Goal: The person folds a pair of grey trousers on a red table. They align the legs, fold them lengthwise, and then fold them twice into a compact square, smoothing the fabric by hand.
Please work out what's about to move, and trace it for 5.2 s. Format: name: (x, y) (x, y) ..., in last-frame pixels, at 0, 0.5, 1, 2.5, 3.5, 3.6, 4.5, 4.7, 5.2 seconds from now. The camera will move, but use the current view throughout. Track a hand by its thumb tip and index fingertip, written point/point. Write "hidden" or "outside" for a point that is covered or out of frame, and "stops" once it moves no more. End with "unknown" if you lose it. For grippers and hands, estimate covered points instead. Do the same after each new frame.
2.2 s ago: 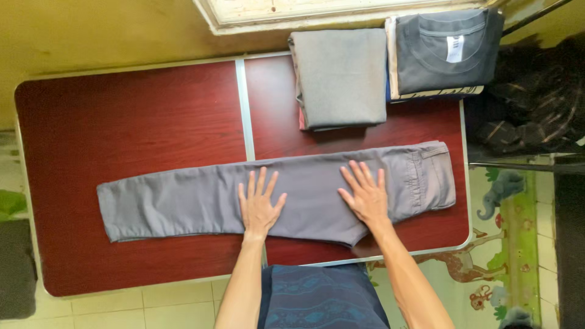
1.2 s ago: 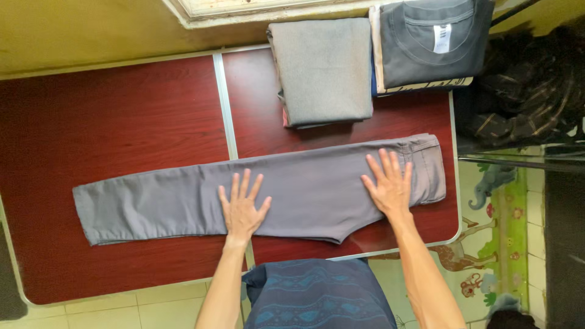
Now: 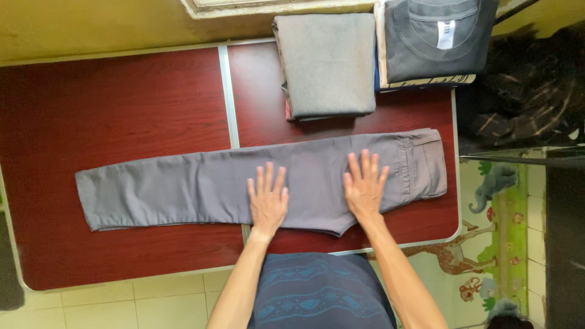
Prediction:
left hand: (286, 191)/(281, 168) (271, 199)/(264, 176) (302, 230)/(299, 206) (360, 192)/(348, 147) (296, 201)/(281, 180) (315, 206)/(302, 183) (304, 231)/(288, 209) (314, 239)/(307, 215) (325, 211)/(323, 205)
right hand: (346, 176)/(353, 156) (348, 211)/(350, 190) (312, 227)/(317, 206) (395, 159)/(410, 136) (373, 175)/(381, 154) (342, 196)/(345, 173) (345, 242)/(333, 222) (348, 228)/(343, 218) (346, 209)/(349, 202)

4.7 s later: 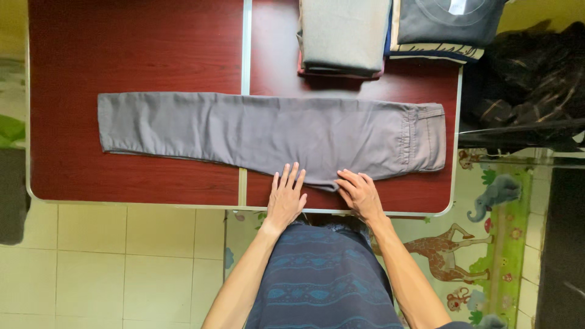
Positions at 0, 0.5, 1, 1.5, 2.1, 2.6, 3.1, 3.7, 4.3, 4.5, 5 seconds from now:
grey trousers: (282, 136) (277, 136) (271, 134) (272, 134) (272, 134) (274, 133) (274, 133) (269, 130) (272, 132) stops
left hand: (306, 196)/(302, 170) (321, 168)/(319, 162) (303, 166)/(296, 160) (338, 164)/(331, 150) (323, 171)/(310, 160) (269, 159)/(261, 161) (300, 158)/(293, 150) (333, 153)/(326, 146) (318, 157)/(324, 149) (327, 171)/(338, 156) (315, 169)/(316, 148)
right hand: (340, 188)/(337, 178) (341, 169)/(345, 163) (363, 173)/(365, 168) (366, 169)/(368, 165) (387, 170)/(388, 165) (387, 166)/(385, 164) (386, 166)/(385, 165) (383, 165)/(381, 162) (334, 164)/(336, 142) (336, 166)/(337, 142) (366, 158)/(365, 139)

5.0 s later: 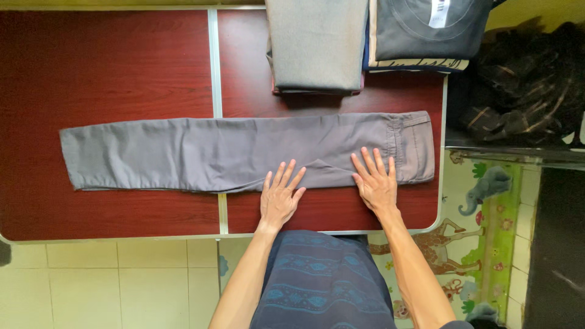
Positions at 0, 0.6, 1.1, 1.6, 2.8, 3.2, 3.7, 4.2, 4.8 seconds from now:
grey trousers: (254, 154) (254, 154) (254, 154) (254, 154) (254, 154) (254, 154) (254, 154) (255, 160) (243, 163)
left hand: (304, 189)/(304, 167) (242, 183)/(232, 164) (322, 186)/(328, 164) (311, 185)/(312, 162) (230, 182)/(220, 160) (162, 172)/(150, 154) (127, 159)/(83, 146) (107, 152)/(102, 150) (84, 133)/(89, 135)
right hand: (355, 175)/(354, 156) (360, 174)/(360, 155) (363, 179)/(362, 160) (377, 173)/(369, 164) (311, 185)/(321, 161) (311, 181)/(328, 164) (315, 184)/(330, 175) (313, 187)/(330, 174) (321, 185)/(322, 176)

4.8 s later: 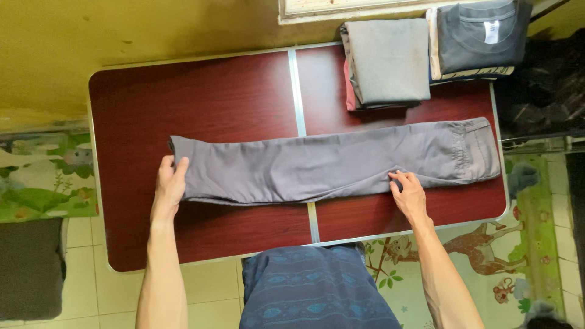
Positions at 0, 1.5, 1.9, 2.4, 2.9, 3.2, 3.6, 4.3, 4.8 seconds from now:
grey trousers: (336, 165) (373, 159) (378, 157) (381, 157) (379, 158) (391, 154) (392, 153) (392, 161) (390, 163)
left hand: (186, 159)/(186, 162) (379, 205)/(385, 190) (374, 202)/(367, 186) (370, 204)/(361, 194) (346, 210)/(345, 206) (338, 201)/(327, 200) (335, 194)/(326, 193) (334, 197)/(331, 189) (325, 203)/(327, 184)
right hand: (392, 183)/(391, 174) (398, 165)/(397, 163) (408, 160)/(404, 158) (468, 150)/(468, 150) (463, 152)/(463, 154) (464, 152)/(464, 154) (463, 151)/(464, 152) (469, 163)/(471, 159) (472, 144)/(466, 147)

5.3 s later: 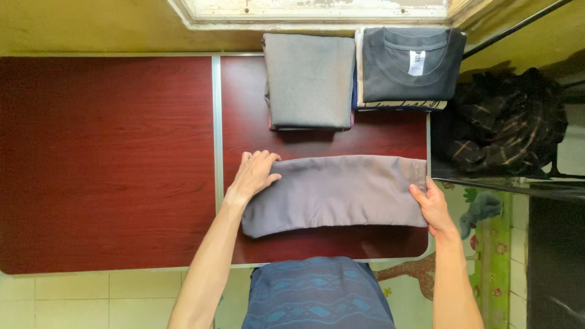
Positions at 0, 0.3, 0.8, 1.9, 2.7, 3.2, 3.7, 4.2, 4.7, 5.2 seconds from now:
grey trousers: (335, 192) (324, 195) stops
left hand: (278, 176)/(277, 161) (260, 172)/(262, 170) (248, 182)/(252, 169) (241, 160)/(243, 161) (247, 160)/(241, 158) (287, 227)/(282, 199) (243, 235)/(245, 221) (238, 239)/(240, 227) (255, 236)/(231, 220) (241, 221)/(229, 210)
right hand: (411, 187)/(410, 174) (396, 190)/(396, 181) (397, 174)/(396, 170) (396, 162)/(394, 164) (394, 163)/(392, 169) (395, 161)/(393, 165) (392, 191)/(399, 186) (396, 191)/(398, 189) stops

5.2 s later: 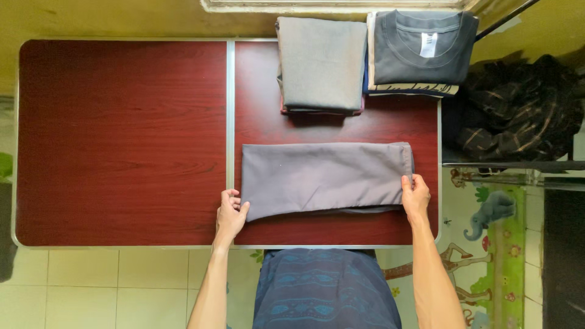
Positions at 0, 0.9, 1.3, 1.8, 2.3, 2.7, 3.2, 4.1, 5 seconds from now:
left hand: (248, 204)/(236, 193) (245, 159)/(237, 155) (322, 167)/(323, 148) (293, 176)/(295, 152) (333, 184)/(334, 162) (282, 184)/(278, 160) (314, 192)/(304, 169) (332, 198)/(331, 175) (275, 172)/(274, 148)
right hand: (404, 177)/(406, 179) (404, 161)/(412, 157) (330, 164)/(332, 147) (371, 165)/(386, 143) (327, 176)/(326, 157) (372, 175)/(387, 150) (340, 183)/(345, 163) (334, 186)/(338, 164) (335, 188)/(340, 166)

